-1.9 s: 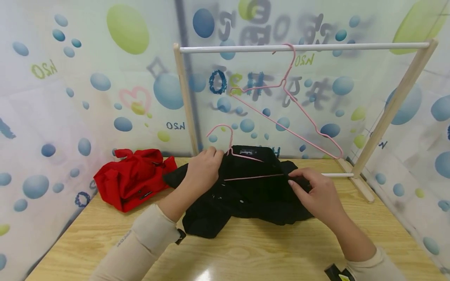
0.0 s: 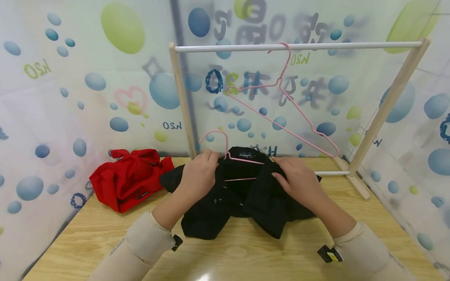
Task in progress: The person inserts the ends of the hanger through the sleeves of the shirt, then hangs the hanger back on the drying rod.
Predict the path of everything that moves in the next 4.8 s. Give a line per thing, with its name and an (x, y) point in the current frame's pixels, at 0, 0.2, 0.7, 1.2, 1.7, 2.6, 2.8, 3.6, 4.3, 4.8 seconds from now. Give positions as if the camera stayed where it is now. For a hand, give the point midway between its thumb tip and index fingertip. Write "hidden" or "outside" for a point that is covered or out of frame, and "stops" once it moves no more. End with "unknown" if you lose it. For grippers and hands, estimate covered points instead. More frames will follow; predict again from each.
black button-up shirt: (243, 198) (243, 198) (242, 198) (243, 198) (245, 199) (248, 200) (249, 200) (256, 199) (271, 199) (286, 199)
pink wire hanger: (231, 165) (231, 165) (233, 166) (238, 165) (237, 163) (244, 167) (245, 166) (267, 165) (294, 165) (316, 166)
left hand: (214, 162) (215, 162) (218, 162) (216, 162) (210, 166) (214, 165) (215, 165) (209, 156) (193, 139) (184, 126)
right hand: (269, 167) (267, 167) (264, 169) (269, 168) (274, 164) (284, 178) (285, 177) (307, 179) (336, 184) (359, 191)

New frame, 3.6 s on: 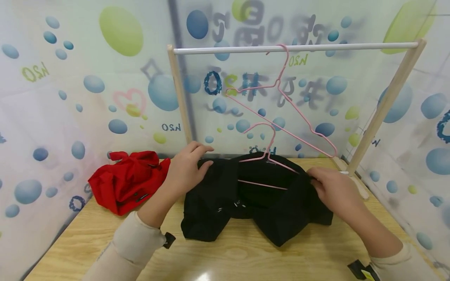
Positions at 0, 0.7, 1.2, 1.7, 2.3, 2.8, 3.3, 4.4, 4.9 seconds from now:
black button-up shirt: (256, 200) (271, 200) (285, 199) (296, 203) (304, 205) (304, 198) (306, 194) (323, 172) (328, 160)
pink wire hanger: (266, 165) (293, 165) (315, 166) (331, 171) (342, 173) (341, 164) (341, 155) (351, 114) (353, 100)
left hand: (209, 157) (192, 140) (183, 128) (183, 117) stops
right hand: (306, 179) (335, 184) (358, 191) (375, 200) (385, 204) (383, 193) (382, 183) (398, 138) unknown

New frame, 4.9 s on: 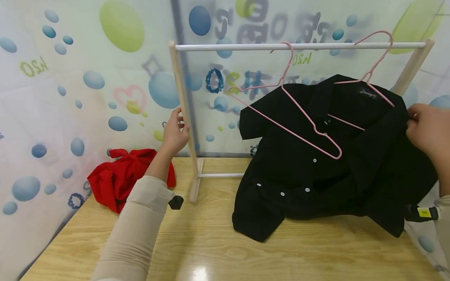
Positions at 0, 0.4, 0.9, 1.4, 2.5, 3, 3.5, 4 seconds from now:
black button-up shirt: (331, 161) (335, 152) (332, 157) stops
pink wire hanger: (358, 101) (360, 90) (352, 98) stops
left hand: (183, 116) (183, 116) (183, 116) (183, 116) (179, 133) (179, 144) (171, 157) (160, 168)

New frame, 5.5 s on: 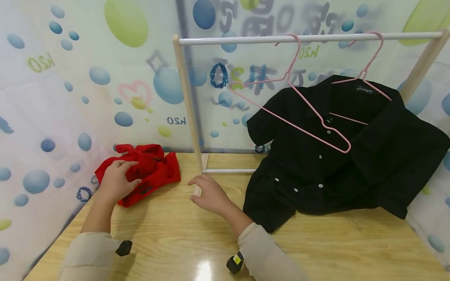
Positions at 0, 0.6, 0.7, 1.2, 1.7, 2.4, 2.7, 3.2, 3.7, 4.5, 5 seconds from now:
red shirt: (140, 173) (142, 173) (142, 173) (141, 178) (144, 187) (150, 198) (153, 202) (153, 206) stops
left hand: (134, 172) (144, 185) (144, 187) (144, 196) (146, 208) (149, 225) (150, 232) (144, 227) (116, 195) (130, 201) (137, 198)
right hand: (185, 191) (181, 195) (180, 194) (173, 184) (159, 194) (164, 216) (168, 224) (172, 214) (182, 202) (168, 198) (168, 194)

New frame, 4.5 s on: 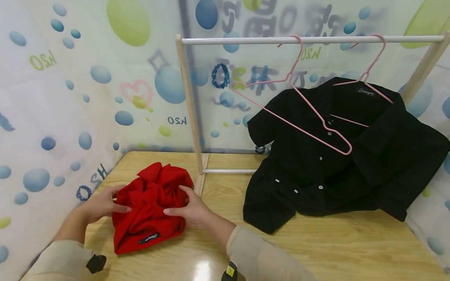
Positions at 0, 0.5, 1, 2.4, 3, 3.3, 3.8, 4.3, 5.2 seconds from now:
red shirt: (152, 207) (153, 206) (157, 201) (194, 202) (216, 198) (227, 194) (237, 188) (233, 191) (233, 194)
left hand: (130, 201) (137, 198) (141, 192) (175, 194) (197, 192) (207, 189) (219, 182) (215, 182) (210, 203)
right hand: (169, 198) (169, 194) (175, 188) (212, 193) (233, 190) (241, 186) (249, 181) (246, 185) (257, 184)

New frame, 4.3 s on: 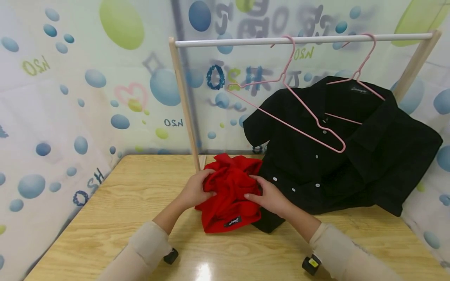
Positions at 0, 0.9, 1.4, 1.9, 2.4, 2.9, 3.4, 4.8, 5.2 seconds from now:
red shirt: (231, 192) (230, 194) (229, 193) (226, 194) (226, 198) (223, 201) (222, 198) (227, 201) (229, 207)
left hand: (212, 183) (207, 204) (204, 204) (212, 207) (206, 199) (203, 186) (206, 175) (217, 207) (218, 215)
right hand: (243, 186) (254, 184) (249, 177) (238, 192) (233, 200) (228, 209) (222, 219) (278, 221) (282, 206)

